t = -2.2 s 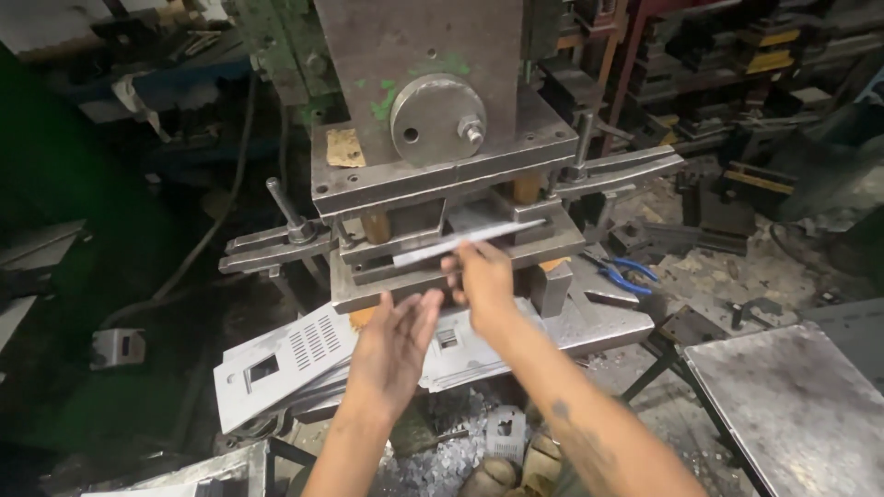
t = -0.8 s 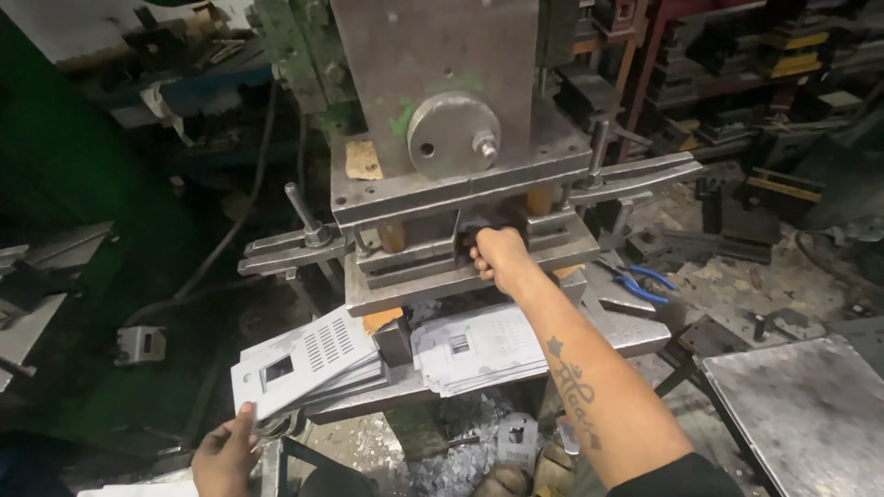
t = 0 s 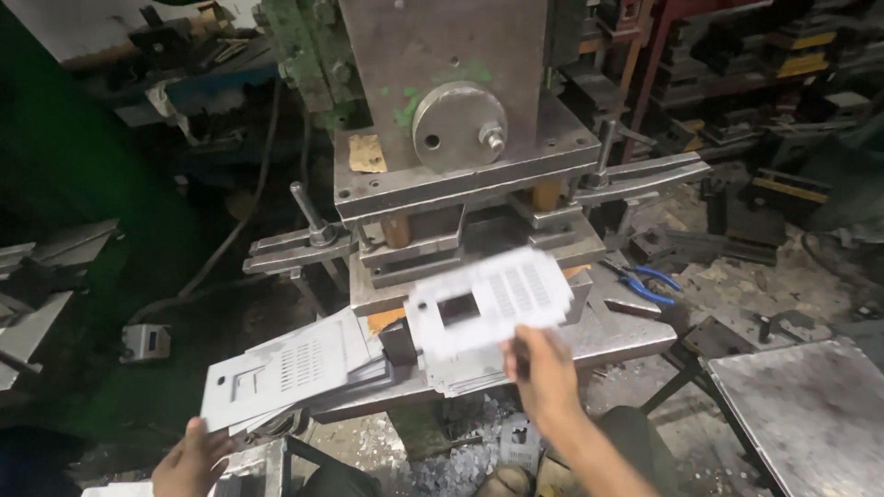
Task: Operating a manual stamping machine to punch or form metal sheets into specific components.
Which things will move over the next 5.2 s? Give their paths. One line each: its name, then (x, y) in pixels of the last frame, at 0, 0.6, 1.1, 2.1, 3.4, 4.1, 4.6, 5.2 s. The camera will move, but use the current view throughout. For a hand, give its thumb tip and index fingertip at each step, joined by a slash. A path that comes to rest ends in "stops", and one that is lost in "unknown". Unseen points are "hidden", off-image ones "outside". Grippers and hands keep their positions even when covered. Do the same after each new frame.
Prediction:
slotted metal plate: (490, 301) (491, 344) (491, 344) (491, 344) (491, 344) (491, 344) hidden hidden
slotted metal plate: (283, 373) (282, 350) (286, 365) (472, 291) (494, 226) (475, 244) (494, 346) (494, 346)
slotted metal plate: hidden hidden hidden (300, 367) (300, 368) (287, 377) (365, 326) (497, 237)
left hand: (196, 417)/(209, 437) (204, 401)/(215, 408) (220, 429)/(203, 425) (384, 322)/(396, 316) (226, 410)/(233, 411) (204, 435)/(211, 432) (273, 380)/(287, 370) (409, 285)/(419, 284)
right hand: (519, 327)/(515, 322) (513, 365)/(503, 386) (506, 375)/(497, 395) (489, 348)/(480, 332) (497, 243)/(484, 236) (496, 250)/(491, 248) (520, 359)/(512, 375) (482, 254)/(474, 255)

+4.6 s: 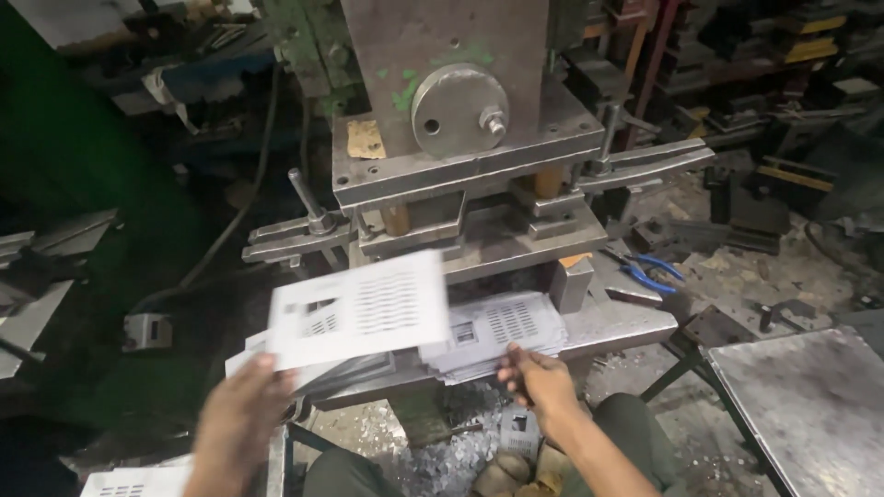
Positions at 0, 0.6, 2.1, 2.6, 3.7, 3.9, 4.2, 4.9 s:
slotted metal plate: (359, 309) (493, 222) (493, 212) (498, 318) (487, 334) stops
slotted metal plate: hidden (295, 354) (293, 353) (219, 365) (489, 207) (489, 207) (489, 211) (490, 216)
left hand: (266, 362)/(281, 353) (403, 268)/(414, 268) (217, 390)/(230, 418) (149, 415)/(148, 411) (352, 336)/(369, 324) (289, 349)/(298, 343) (204, 378)/(205, 381) (226, 420)/(248, 433)
right hand: (514, 345)/(506, 360) (478, 239)/(470, 240) (488, 221)/(475, 220) (524, 347)/(519, 345) (494, 226)/(477, 224) stops

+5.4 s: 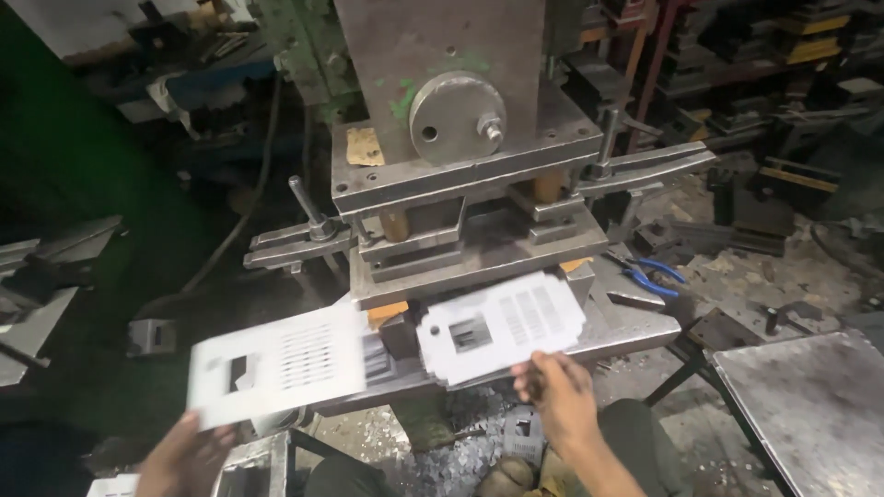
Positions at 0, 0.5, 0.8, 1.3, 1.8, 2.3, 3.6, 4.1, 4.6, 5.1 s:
slotted metal plate: (276, 364) (491, 239) (495, 215) (491, 213) (492, 213) (495, 212) (489, 334) stops
slotted metal plate: hidden (308, 359) (308, 359) (308, 359) (308, 359) (286, 372) (493, 209) stops
left hand: (193, 421)/(206, 414) (413, 271)/(425, 273) (377, 320)/(397, 315) (214, 400)/(219, 393) (256, 419)/(269, 428) (218, 432)/(228, 431) (368, 318)/(382, 310) (244, 357)/(246, 374) (253, 387)/(250, 403) (244, 388)/(242, 396)
right hand: (535, 353)/(524, 352) (505, 274)/(487, 273) (494, 228)/(478, 229) (497, 234)/(483, 231) (494, 233)/(483, 230) (497, 229)/(484, 223) (486, 225)/(471, 228) (497, 232)/(481, 227) stops

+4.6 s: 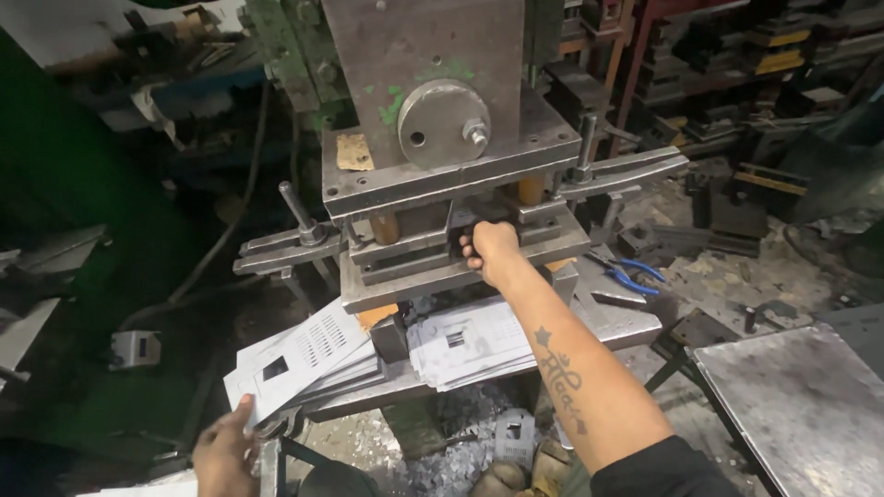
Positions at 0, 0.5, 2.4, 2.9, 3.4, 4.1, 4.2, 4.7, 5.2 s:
slotted metal plate: (477, 217) (477, 219) (489, 339) stops
slotted metal plate: (298, 359) (297, 359) (297, 359) (301, 358) (299, 366) (318, 342) (390, 339) (497, 226) (480, 222)
left hand: (240, 399)/(237, 416) (231, 401)/(229, 409) (234, 399)/(233, 403) (238, 397)/(243, 403) (235, 413)/(234, 413) (250, 391)/(260, 374) (309, 363)/(321, 349) (409, 291)/(425, 289) (283, 367)/(294, 359)

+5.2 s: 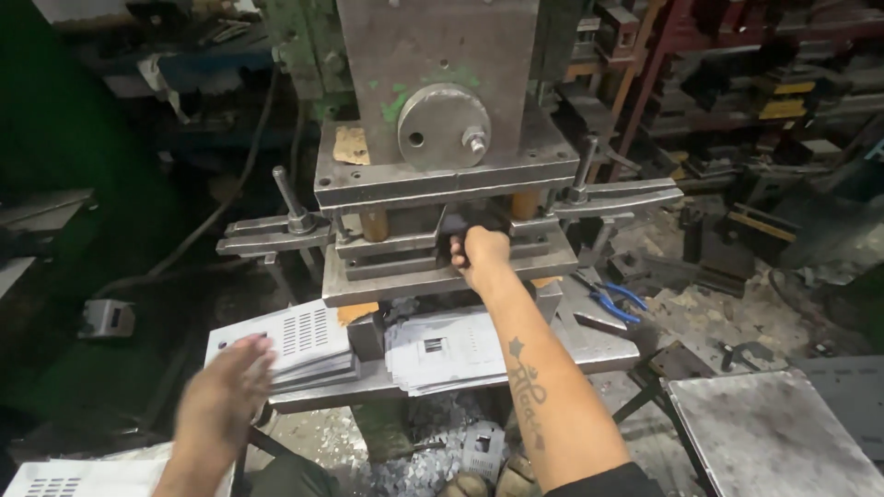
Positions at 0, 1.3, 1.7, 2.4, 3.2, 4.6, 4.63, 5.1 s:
slotted metal plate: (467, 226) (446, 244) (458, 343) (450, 341) (450, 341) hidden hidden hidden
slotted metal plate: (280, 340) (244, 349) (241, 326) (460, 220) (470, 224) (454, 341) stops
left hand: (248, 345)/(260, 339) (162, 409)/(178, 419) (165, 391)/(184, 385) (369, 312)/(387, 305) (196, 407)/(228, 414) (220, 398)/(229, 404) (223, 394)/(230, 406) (215, 395)/(234, 413)
right hand: (471, 239)/(461, 233) (469, 255)/(464, 255) (486, 366)/(476, 373) (460, 236)/(445, 234) (467, 241)/(453, 238) (493, 356)/(480, 365) (491, 354)/(476, 370) (481, 351)/(464, 373)

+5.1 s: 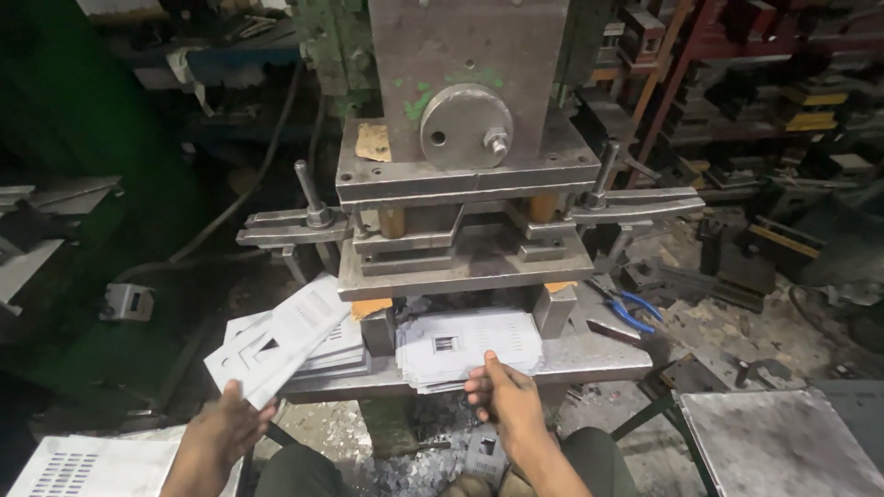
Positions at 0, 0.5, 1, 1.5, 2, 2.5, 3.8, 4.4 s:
slotted metal plate: (279, 340) (298, 318) (455, 289) (478, 234) (482, 224) (482, 226) (467, 344) (467, 344)
slotted metal plate: hidden hidden (282, 345) (282, 345) (282, 345) (264, 324) (384, 294) (481, 250)
left hand: (227, 386)/(244, 405) (213, 365)/(229, 366) (386, 326)/(396, 328) (393, 308)/(407, 301) (220, 419)/(255, 423) (204, 372)/(214, 370) (291, 331)/(307, 333) (345, 310)/(363, 311)
right hand: (492, 355)/(474, 376) (473, 366)/(460, 372) (468, 326)/(457, 326) (476, 252)/(467, 244) (478, 242)/(467, 235) (473, 245)/(463, 242) (482, 368)/(472, 375) (462, 272)/(455, 270)

